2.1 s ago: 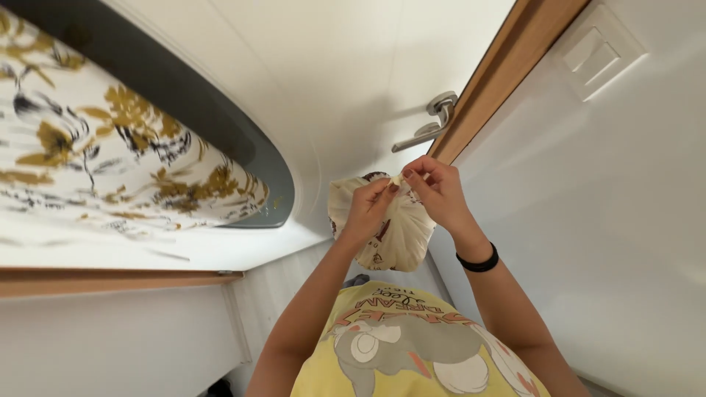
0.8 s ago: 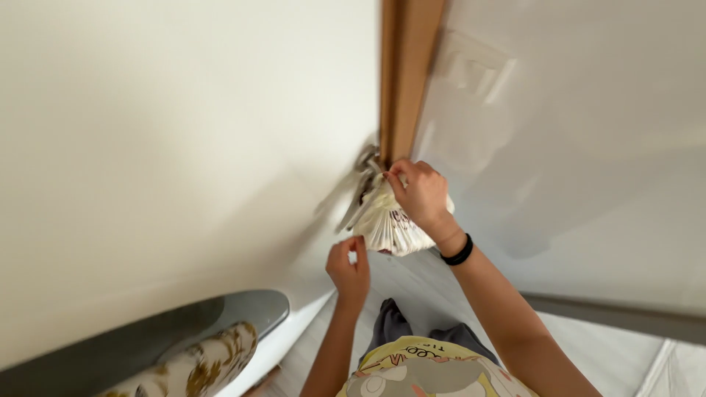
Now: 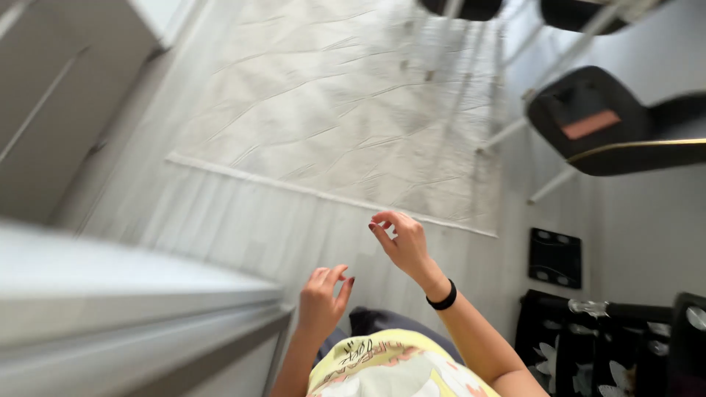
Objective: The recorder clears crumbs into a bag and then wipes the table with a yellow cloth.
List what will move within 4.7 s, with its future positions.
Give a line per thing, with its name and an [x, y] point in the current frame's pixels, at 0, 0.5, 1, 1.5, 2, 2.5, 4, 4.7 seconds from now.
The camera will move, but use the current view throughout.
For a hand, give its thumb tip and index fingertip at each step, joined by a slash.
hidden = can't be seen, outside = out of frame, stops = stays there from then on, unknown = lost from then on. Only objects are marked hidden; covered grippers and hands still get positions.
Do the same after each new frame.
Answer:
left hand: [346, 280]/[342, 269] [324, 127]/[323, 118] [388, 6]/outside outside outside outside outside outside
right hand: [369, 225]/[373, 218] [382, 86]/[387, 83] [422, 9]/[425, 9] outside outside outside outside outside

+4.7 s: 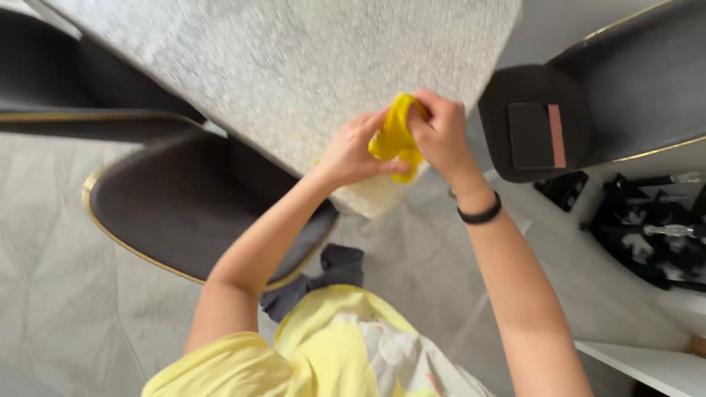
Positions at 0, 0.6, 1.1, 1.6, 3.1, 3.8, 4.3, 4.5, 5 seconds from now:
yellow cloth: [398, 138] [373, 126] [373, 153] [371, 185] [256, 114] [142, 40] outside outside outside
left hand: [394, 150]/[379, 106] [346, 101]/[358, 90] [278, 114]/[289, 107] [325, 189]/[325, 191] [229, 77]/[187, 60] outside outside outside outside
right hand: [414, 100]/[410, 104] [462, 142]/[461, 128] [519, 110]/[511, 94] [418, 184]/[417, 175] [233, 122]/[223, 96] [92, 28]/[87, 2] outside outside outside

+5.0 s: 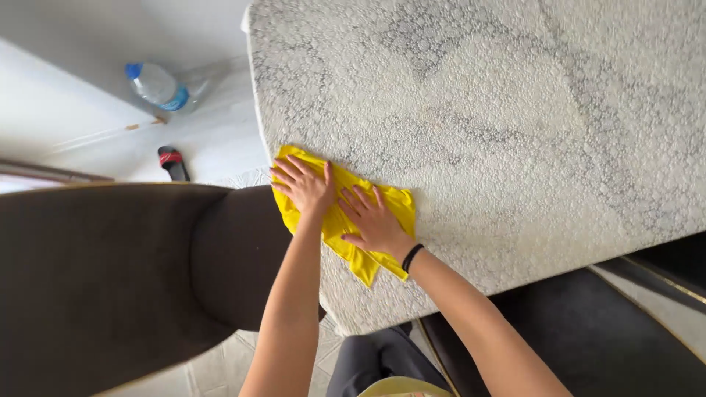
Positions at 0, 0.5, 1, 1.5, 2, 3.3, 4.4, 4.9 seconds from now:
yellow cloth: [344, 214] [302, 112] [295, 58] [322, 124] [364, 219] [402, 42] [492, 174] [526, 202]
left hand: [327, 161]/[286, 154] [301, 57]/[273, 40] [324, 25]/outside [357, 112]/[368, 83] [387, 194]/[385, 159] outside [520, 150]/[526, 119] [541, 158]/[527, 129]
right hand: [342, 237]/[340, 199] [290, 131]/[297, 99] [283, 80]/[300, 56] [306, 160]/[324, 137] [361, 263]/[371, 232] [410, 58]/[415, 31] [492, 210]/[503, 181] [547, 238]/[548, 206]

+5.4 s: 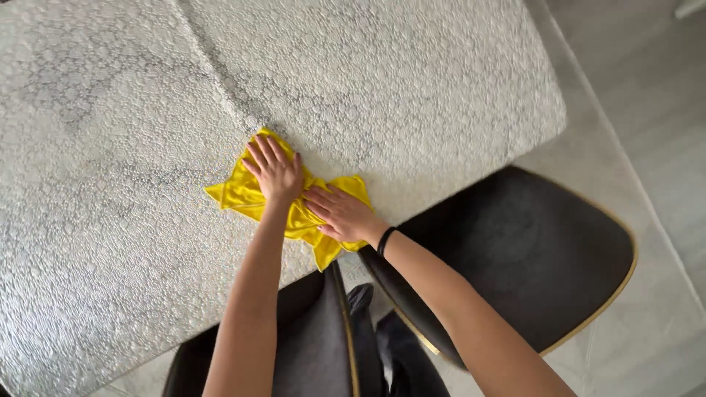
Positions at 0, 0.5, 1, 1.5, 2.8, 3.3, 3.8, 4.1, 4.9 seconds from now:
yellow cloth: [292, 201] [313, 186] [220, 51] [199, 11] [361, 103] outside outside [446, 9] [499, 94]
left hand: [295, 154]/[266, 137] [271, 144]/[235, 161] outside/[144, 15] outside [331, 58]/[293, 58] outside unknown
right hand: [318, 231]/[305, 202] [336, 196]/[315, 171] [233, 61]/[219, 28] [204, 28]/outside [393, 119]/[373, 92] [324, 7]/outside outside [434, 36]/[456, 9] [478, 96]/[538, 112]

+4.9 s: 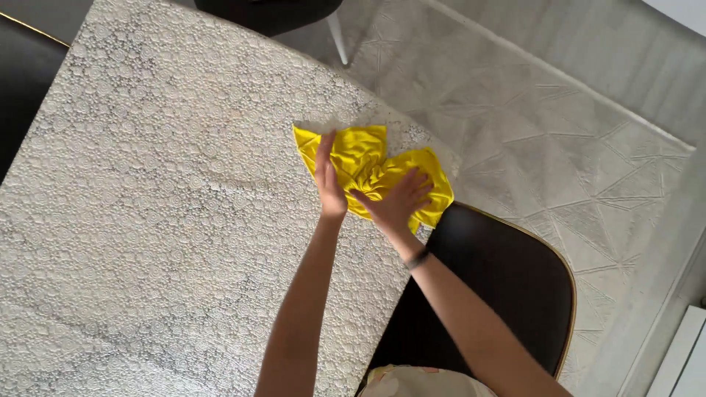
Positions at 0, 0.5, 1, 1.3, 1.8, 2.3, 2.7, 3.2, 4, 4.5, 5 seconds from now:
yellow cloth: [373, 176] [359, 151] [325, 174] [345, 244] [322, 318] [153, 224] [47, 198] [142, 311] outside outside outside
left hand: [331, 162]/[332, 135] [275, 244]/[266, 210] [242, 341]/[230, 311] [241, 382]/[228, 350] [239, 387]/[210, 374] [178, 375]/[148, 352] [162, 382]/[120, 366] [161, 379]/[110, 381] outside outside outside
right hand: [355, 193]/[417, 167] [338, 150]/[396, 106] [313, 202]/[293, 174] [342, 290]/[323, 256] [287, 333]/[292, 297] [116, 239]/[117, 204] [23, 217]/[8, 206] [150, 321]/[130, 333] outside outside outside

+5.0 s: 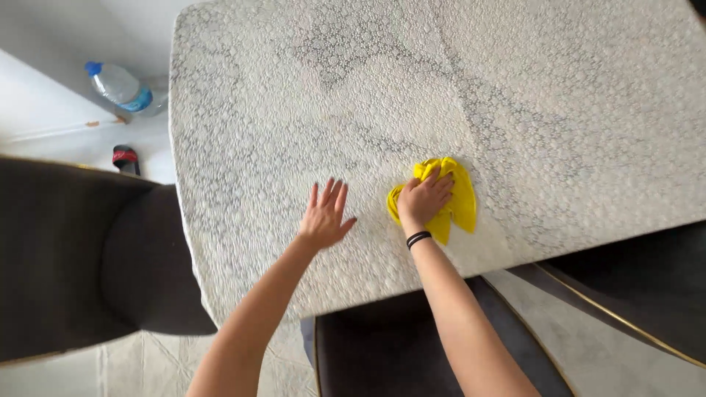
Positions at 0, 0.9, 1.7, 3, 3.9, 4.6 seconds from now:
yellow cloth: [435, 198] [401, 39] [334, 55] [305, 188] [206, 37] [220, 231]
left hand: [356, 218]/[343, 183] [275, 117]/[270, 73] [273, 116]/[271, 74] [218, 173]/[206, 137] [218, 137]/[199, 117] [124, 266]/[97, 244]
right hand: [416, 179]/[442, 166] [386, 28]/[399, 14] [333, 65]/[325, 65] [295, 168]/[316, 162] [193, 46]/[191, 33] [210, 240]/[208, 239]

